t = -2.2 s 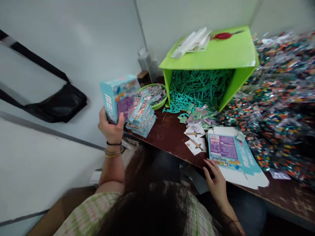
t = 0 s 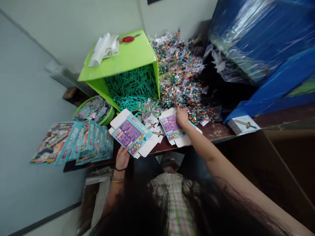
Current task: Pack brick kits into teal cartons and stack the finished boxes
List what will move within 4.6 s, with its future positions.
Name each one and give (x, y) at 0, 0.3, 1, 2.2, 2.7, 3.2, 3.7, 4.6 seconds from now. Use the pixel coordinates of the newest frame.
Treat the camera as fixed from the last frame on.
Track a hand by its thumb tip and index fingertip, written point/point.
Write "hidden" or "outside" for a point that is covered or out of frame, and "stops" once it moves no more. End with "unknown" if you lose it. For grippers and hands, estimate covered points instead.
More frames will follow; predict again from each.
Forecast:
teal printed carton: (131, 134) (131, 139) (150, 146) (150, 165) (152, 165) (149, 167) (150, 168) (130, 140)
left hand: (129, 144)/(128, 142) (129, 150)/(129, 147) (144, 148)/(145, 145) (142, 156)/(142, 152) (142, 154)/(146, 148) (140, 163)/(142, 160) (143, 165)/(145, 162) (124, 159)/(118, 152)
right hand: (179, 112)/(177, 109) (170, 108)/(172, 102) (155, 141)/(159, 129) (145, 147)/(145, 146) (144, 154)/(144, 153) (149, 152)/(148, 153) (152, 156)/(151, 157) (142, 156)/(137, 150)

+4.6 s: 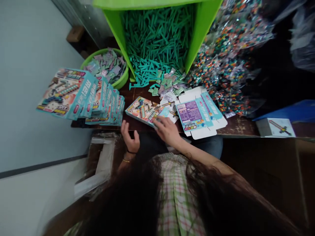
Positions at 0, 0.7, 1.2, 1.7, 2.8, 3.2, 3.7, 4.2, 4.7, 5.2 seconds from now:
white sword picture card: (168, 102) (169, 99) (171, 98) (148, 108) hidden hidden hidden hidden hidden hidden
clear bag of colourful bricks: hidden hidden hidden hidden hidden hidden hidden (167, 117) (167, 117) (140, 126)
black studded baseplate: hidden hidden hidden hidden hidden hidden hidden hidden (169, 115) (135, 119)
left hand: (136, 130)/(130, 121) (154, 133)/(156, 125) (134, 110)/(137, 112) (131, 108)/(135, 110) (139, 114)/(141, 113) (137, 114)/(139, 107) (170, 125)/(170, 119) (167, 111)/(172, 110) (163, 112)/(169, 117) (134, 119)/(137, 119)
right hand: (156, 131)/(151, 124) (167, 105)/(167, 106) (175, 97)/(175, 100) (149, 111)/(148, 108) (169, 127)/(162, 129) (158, 110)/(150, 110) (234, 104)/(231, 101) (242, 96)/(241, 88) (169, 140)/(160, 135) (153, 97)/(148, 97)

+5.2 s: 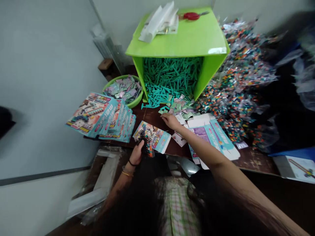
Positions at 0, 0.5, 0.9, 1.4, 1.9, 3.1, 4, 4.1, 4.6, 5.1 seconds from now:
teal printed carton: (154, 136) (154, 136) (154, 136) (154, 136) (156, 133) (163, 134) (163, 135) (164, 136) (165, 131) (164, 132)
clear bag of colourful bricks: (148, 146) (147, 138) (163, 138) (190, 147) (169, 150) (181, 143) (174, 142) (174, 142) (168, 132) hidden
black studded baseplate: (144, 138) (143, 135) (163, 137) (187, 141) (168, 142) (179, 135) (176, 140) (176, 140) (167, 131) hidden
teal T-shaped plastic tool: hidden (158, 115) (161, 142) (191, 148) (172, 145) (185, 140) (182, 146) (184, 145) (166, 128) (164, 129)
left hand: (144, 138)/(146, 138) (144, 135)/(146, 133) (162, 138)/(161, 135) (181, 158)/(178, 144) (159, 139)/(160, 132) (163, 141)/(162, 131) (165, 142)/(164, 132) (167, 144)/(167, 134) (160, 136)/(161, 129) (158, 136)/(160, 131)
right hand: (162, 118)/(158, 117) (157, 119)/(154, 117) (164, 151)/(163, 142) (193, 155)/(190, 147) (178, 152)/(172, 146) (189, 142)/(185, 138) (185, 142)/(178, 135) (186, 140)/(178, 136) (175, 126)/(171, 117) (170, 124)/(169, 121)

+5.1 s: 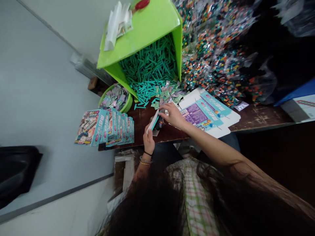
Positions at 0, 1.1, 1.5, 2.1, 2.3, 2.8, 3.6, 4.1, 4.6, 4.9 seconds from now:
teal printed carton: (155, 123) (147, 122) (155, 123) (151, 125) (150, 126) (154, 127) (155, 131) (153, 130) (154, 129) (158, 129)
black studded baseplate: hidden (148, 120) (149, 122) (151, 126) (149, 126) hidden hidden hidden hidden hidden
teal T-shaped plastic tool: (155, 120) (164, 116) (163, 129) (151, 131) hidden hidden hidden hidden hidden hidden
left hand: (148, 128)/(152, 123) (139, 125)/(147, 125) (147, 127)/(153, 123) (140, 125)/(147, 123) (136, 126)/(144, 123) (150, 124)/(146, 118) (147, 127)/(148, 125) (145, 126)/(148, 123) (151, 133)/(149, 127) (157, 138)/(152, 137)
right hand: (158, 113)/(157, 111) (171, 108)/(170, 109) (163, 122)/(168, 124) (152, 129)/(147, 127) (152, 122)/(148, 121) (153, 122)/(155, 119) (159, 121)/(151, 122) (151, 126)/(148, 124) (157, 128)/(150, 125) (163, 121)/(156, 114)

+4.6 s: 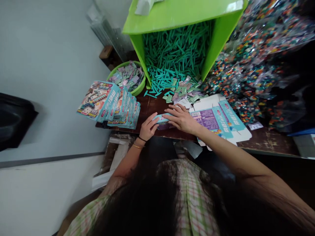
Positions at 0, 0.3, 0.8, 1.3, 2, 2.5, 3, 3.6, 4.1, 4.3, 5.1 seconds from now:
teal printed carton: (163, 122) (168, 122) (96, 98) (90, 94) stops
teal printed carton: (212, 122) (212, 122) (212, 122) (210, 123) (204, 122) (179, 141) (172, 144) (173, 145) (173, 145) (171, 146) (160, 128)
left hand: (159, 125)/(158, 118) (163, 131)/(157, 129) (94, 114)/(81, 106) (144, 119)/(143, 113) (195, 128)/(186, 118) (169, 130)/(164, 122) (162, 132)/(164, 130) (162, 131)/(168, 128) (167, 138)/(168, 136) (163, 136)/(163, 136) (137, 117)/(142, 117)
right hand: (168, 122)/(161, 117) (179, 116)/(173, 106) (193, 123)/(189, 120) (215, 125)/(213, 121) (202, 130)/(207, 120) (185, 133)/(183, 126) (173, 129)/(171, 121) (169, 133)/(166, 133) (174, 139)/(168, 136) (175, 135)/(172, 134) (167, 143)/(166, 129)

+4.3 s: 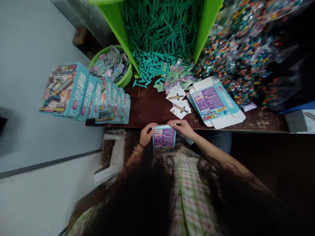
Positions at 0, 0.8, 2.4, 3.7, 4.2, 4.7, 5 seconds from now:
teal printed carton: (164, 138) (151, 120) hidden (151, 119) (154, 118) (154, 117) (157, 116)
white sword picture card: (181, 109) (181, 109) (176, 109) (179, 112) (185, 105) (179, 92) (159, 118)
left hand: (156, 128)/(157, 127) (126, 111)/(132, 110) unknown
right hand: (168, 125)/(166, 124) (161, 134)/(159, 120) (174, 112)/(174, 106) (176, 123)/(174, 115) (193, 104)/(190, 104) (187, 94)/(185, 98) (165, 110)/(164, 111)

